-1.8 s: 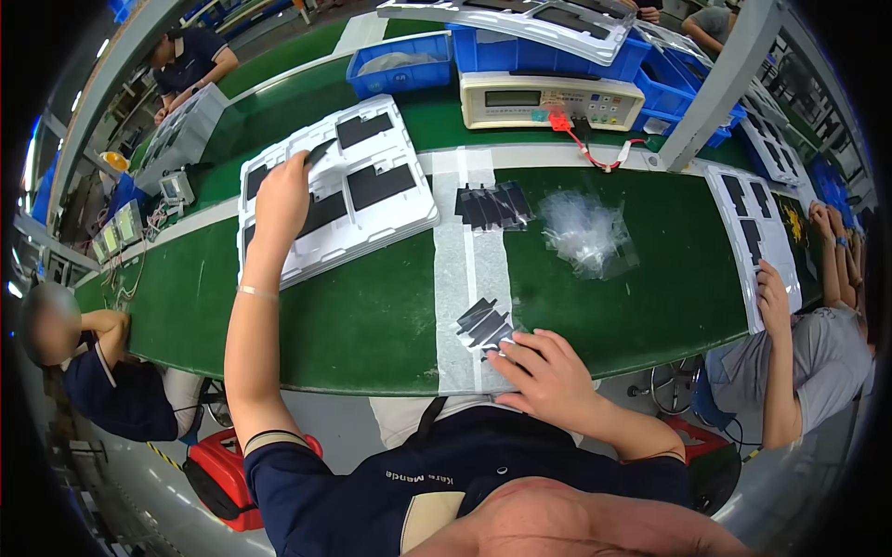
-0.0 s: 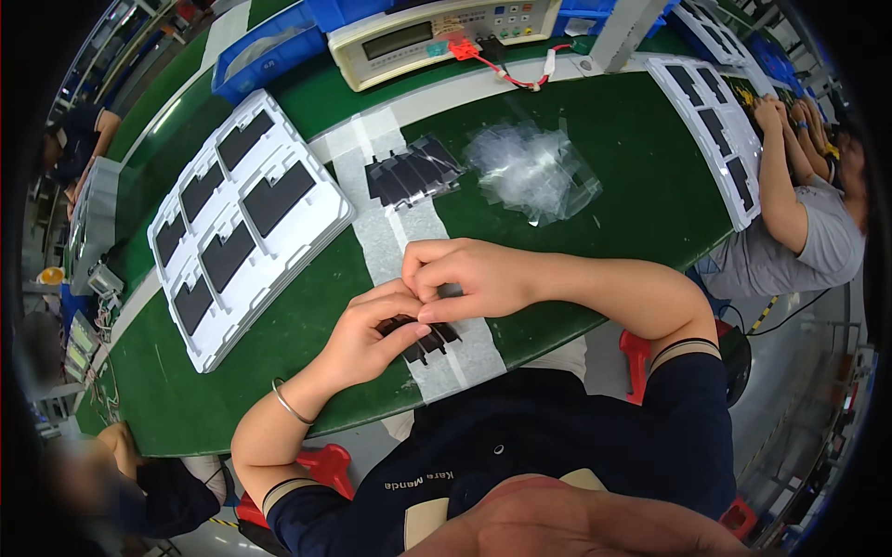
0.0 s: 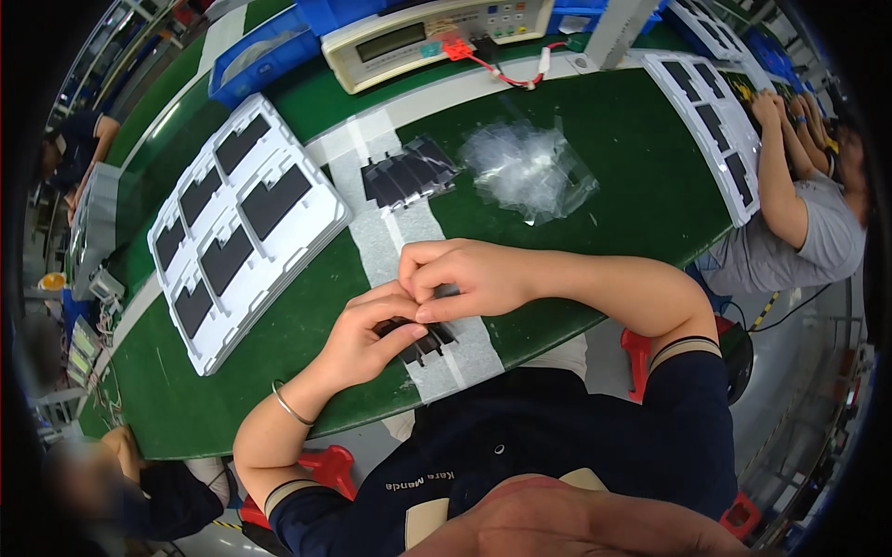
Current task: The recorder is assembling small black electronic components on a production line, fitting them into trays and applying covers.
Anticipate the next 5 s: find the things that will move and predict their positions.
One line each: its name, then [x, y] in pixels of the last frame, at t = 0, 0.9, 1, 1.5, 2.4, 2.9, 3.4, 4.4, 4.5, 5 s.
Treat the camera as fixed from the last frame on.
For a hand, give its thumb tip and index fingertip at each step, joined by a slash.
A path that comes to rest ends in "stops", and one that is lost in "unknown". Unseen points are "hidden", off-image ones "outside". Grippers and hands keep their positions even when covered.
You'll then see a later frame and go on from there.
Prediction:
black L-shaped battery: [170, 242] [170, 242] [170, 242] [170, 230] [403, 313] [421, 316] [446, 333] [420, 319] [418, 318] [457, 279]
sheet of black adhesive strips: [422, 337] [415, 304] stops
left hand: [424, 331]/[428, 318] [161, 239]/[157, 230] [165, 255]/[155, 241] [167, 255]/[152, 228] [385, 302]/[384, 268] [415, 319]/[430, 324] [441, 339]/[430, 361] [410, 317]/[434, 321] [408, 317]/[433, 321] [424, 353]/[416, 309]
right hand: [426, 317]/[443, 305] [524, 138]/[534, 126] [512, 150]/[519, 140] [500, 170]/[505, 160] [416, 291]/[412, 279] [429, 303]/[443, 296] [413, 309]/[428, 304] [429, 311]/[402, 274] [431, 313]/[402, 272] [478, 261]/[468, 239]

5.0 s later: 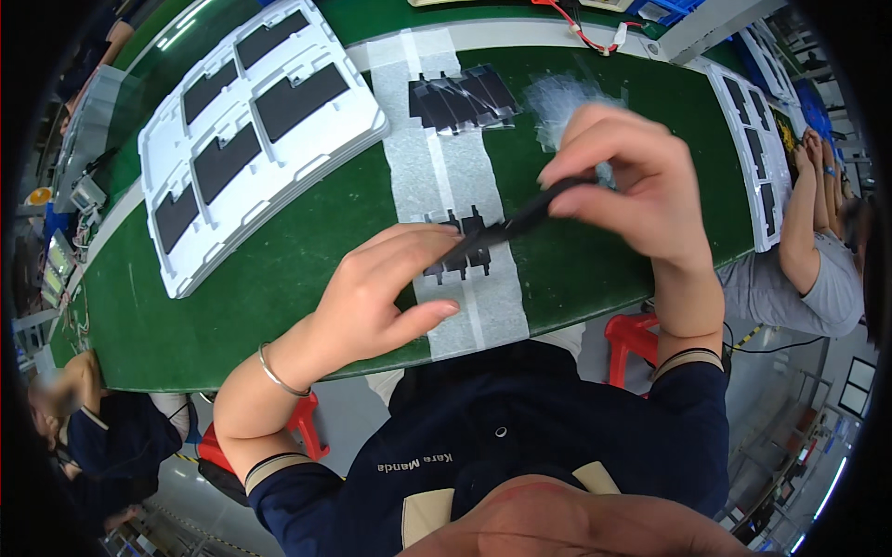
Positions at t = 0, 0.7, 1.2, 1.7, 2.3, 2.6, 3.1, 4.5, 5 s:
black L-shaped battery: [513, 224] [537, 242] [518, 257] [516, 257] [518, 258] [518, 258] [512, 237] [474, 325] [444, 313]
sheet of black adhesive strips: [457, 245] [429, 240] [434, 246] [435, 251] [437, 251] [437, 250] [441, 229] [515, 313] [518, 228]
left hand: [449, 302]/[450, 250] [426, 319]/[436, 266] [430, 312]/[441, 276] [435, 323]/[445, 278] [435, 322]/[445, 277] [436, 321]/[448, 275] [447, 306]/[468, 245] [442, 298]/[377, 255] [420, 313]/[363, 268]
right hand: [550, 208]/[549, 180] [559, 310]/[523, 221] [545, 316]/[495, 237] [545, 316]/[495, 239] [545, 316]/[497, 238] [537, 320]/[500, 244] [533, 303]/[488, 225] [565, 315]/[556, 323] [482, 319]/[484, 290]

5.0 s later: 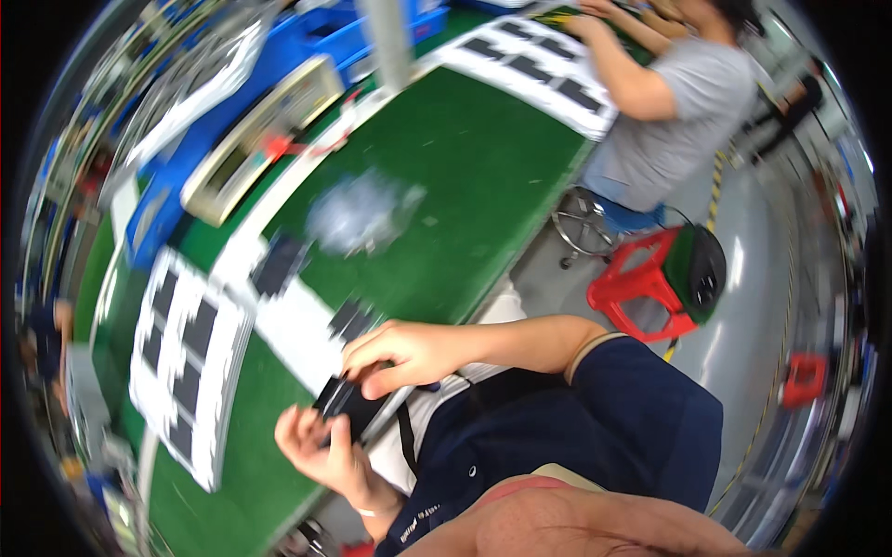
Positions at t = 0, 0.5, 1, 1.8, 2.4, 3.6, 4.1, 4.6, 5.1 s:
black L-shaped battery: [350, 404] [296, 434] [310, 418] [333, 391] [282, 410] [305, 399] [296, 437] [298, 450] [305, 431]
left hand: [343, 413]/[290, 405] [348, 419]/[329, 396] [350, 403]/[351, 393] [362, 391]/[350, 388] [407, 387]/[325, 383] [358, 407]/[294, 426] [326, 447]/[300, 421] [339, 455]/[328, 432] [324, 442]/[320, 424]
right hand: [365, 394]/[359, 374] [369, 400]/[372, 379] [381, 393]/[381, 373] [389, 388]/[379, 372] [352, 388]/[343, 377] [370, 426]/[335, 353] [341, 404]/[340, 395] [351, 425]/[322, 401] [369, 415]/[339, 381]

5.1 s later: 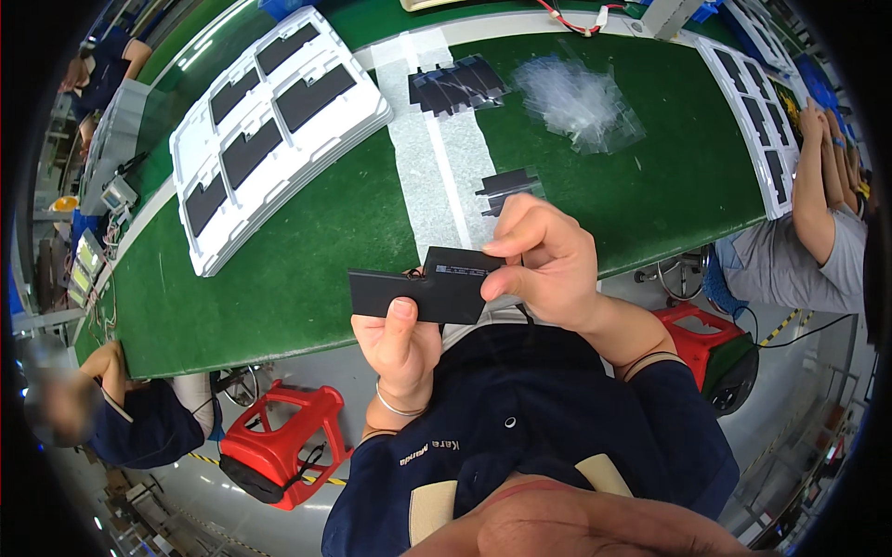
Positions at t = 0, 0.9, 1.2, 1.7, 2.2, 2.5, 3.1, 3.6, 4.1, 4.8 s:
black L-shaped battery: [436, 291] [452, 275] [444, 278] [440, 295] [410, 285] [196, 146] stops
sheet of black adhesive strips: [510, 189] [510, 189] [510, 189] [510, 189] [510, 189] [510, 189] [498, 186] [453, 193] [455, 175] [455, 228]
clear backing film strip: hidden hidden hidden hidden hidden hidden hidden hidden [471, 171] [517, 94]
left hand: [398, 303]/[405, 280] [407, 289]/[413, 268] [405, 291]/[412, 272] [417, 304]/[422, 288] [407, 288]/[387, 282] [193, 171]/[187, 162] [193, 147]/[195, 146] [441, 190]/[455, 154] [443, 182]/[445, 175] [436, 224]/[439, 208]
right hand: [479, 305]/[474, 247] [542, 225]/[499, 242] [494, 253]/[499, 249] [465, 262]/[488, 258] [470, 260]/[488, 241] [492, 269]/[507, 250] [506, 295]/[488, 213] [481, 224]/[474, 226] [473, 180]/[479, 170] [530, 113]/[532, 113]

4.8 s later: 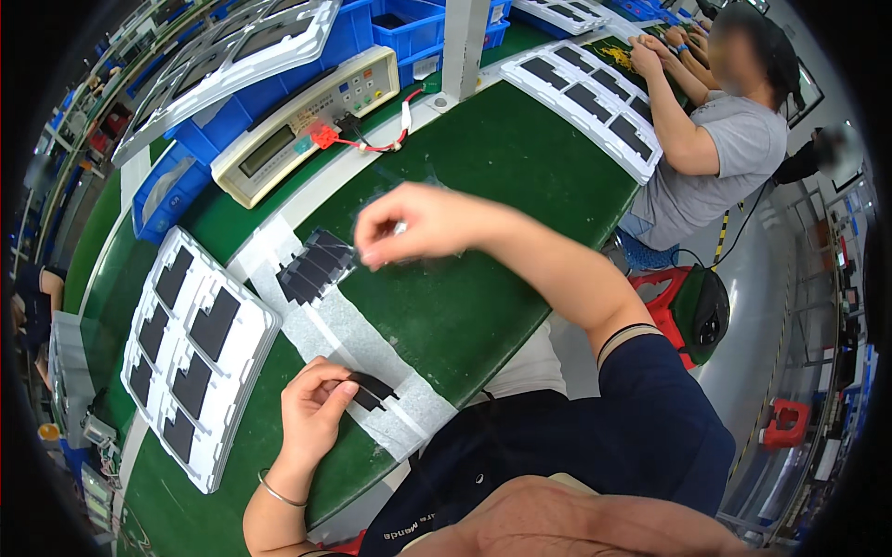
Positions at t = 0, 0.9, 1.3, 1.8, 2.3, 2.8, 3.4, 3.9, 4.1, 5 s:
black L-shaped battery: hidden hidden hidden hidden hidden hidden hidden outside outside [198, 305]
white plastic tray of batteries: [230, 63] [230, 63] [230, 63] [230, 63] [239, 44] [261, 32] [262, 20] [231, 22] [203, 58] [177, 344]
left hand: [356, 389]/[351, 376] [304, 291]/[293, 254] [309, 279]/[300, 248] [327, 274]/[316, 250] [342, 261]/[334, 241] [344, 258]/[339, 238] [332, 253]/[315, 214] [98, 271]/[114, 230] [76, 262]/[105, 229] [160, 447]/[155, 431]
right hand: [374, 271]/[378, 266] [352, 284]/[346, 272] [353, 300]/[352, 293] [439, 46]/[440, 44] [335, 13]/[362, 9] outside outside outside outside [223, 280]/[199, 241]

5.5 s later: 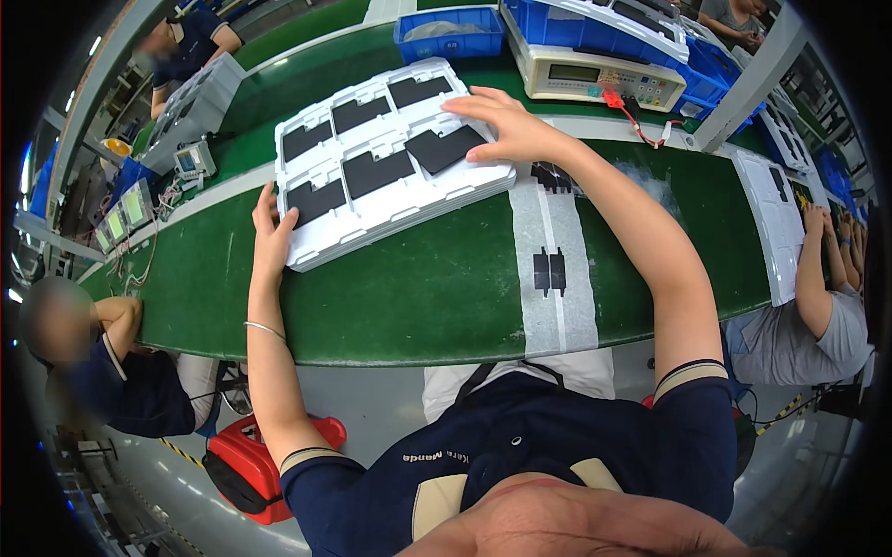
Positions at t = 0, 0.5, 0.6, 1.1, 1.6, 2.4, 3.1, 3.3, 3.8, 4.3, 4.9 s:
black L-shaped battery: [446, 148] [441, 140] [438, 141] [451, 144] [451, 144] [437, 139] [557, 247] [562, 259] [584, 291] [577, 267] [572, 264]
left hand: [291, 209]/[273, 182] [294, 210]/[294, 190] [289, 209]/[288, 191] [505, 294]/[524, 254] [518, 300]/[540, 260] [430, 160]/[418, 120] [540, 243]/[542, 238] [547, 253]/[552, 274] [571, 294]/[546, 317] [560, 263]/[566, 288] [560, 263]/[566, 285]
right hand: [471, 157]/[453, 109] [457, 154]/[448, 137] [455, 152]/[445, 139] [550, 214]/[543, 207] [577, 210]/[573, 206] [569, 222]/[563, 218] [572, 254]/[576, 237] [581, 257]/[575, 244] [561, 263]/[588, 267] [590, 258]/[572, 217] [584, 261]/[574, 238]

